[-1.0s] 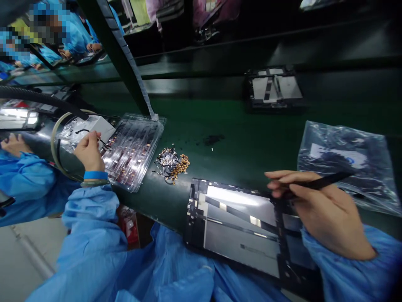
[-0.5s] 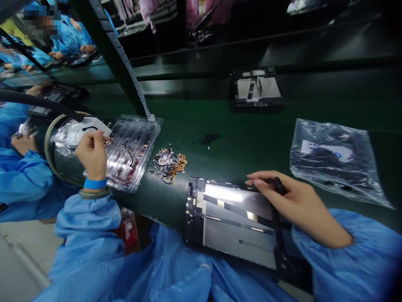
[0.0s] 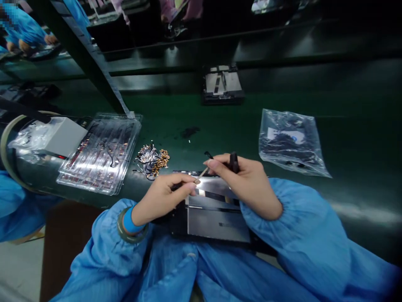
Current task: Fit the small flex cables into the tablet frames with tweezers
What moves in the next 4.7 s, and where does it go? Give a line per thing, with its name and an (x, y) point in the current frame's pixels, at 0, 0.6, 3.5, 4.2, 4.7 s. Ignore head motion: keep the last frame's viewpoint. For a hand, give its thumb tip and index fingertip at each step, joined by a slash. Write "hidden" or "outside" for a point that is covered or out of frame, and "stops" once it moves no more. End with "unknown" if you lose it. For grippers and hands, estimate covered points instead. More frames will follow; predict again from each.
small black flex cable: (206, 169) (205, 161) (220, 176) (229, 175) (229, 175)
black tweezers: (231, 163) (206, 198) (217, 196) hidden hidden
left hand: (195, 185)/(200, 187) (197, 179)/(202, 176) (173, 191)/(178, 180) (214, 190)/(221, 181) (212, 188)/(221, 181)
right hand: (207, 164)/(207, 170) (204, 181)/(199, 175) (231, 186)/(225, 180) (248, 191)/(236, 184) (247, 190)/(235, 182)

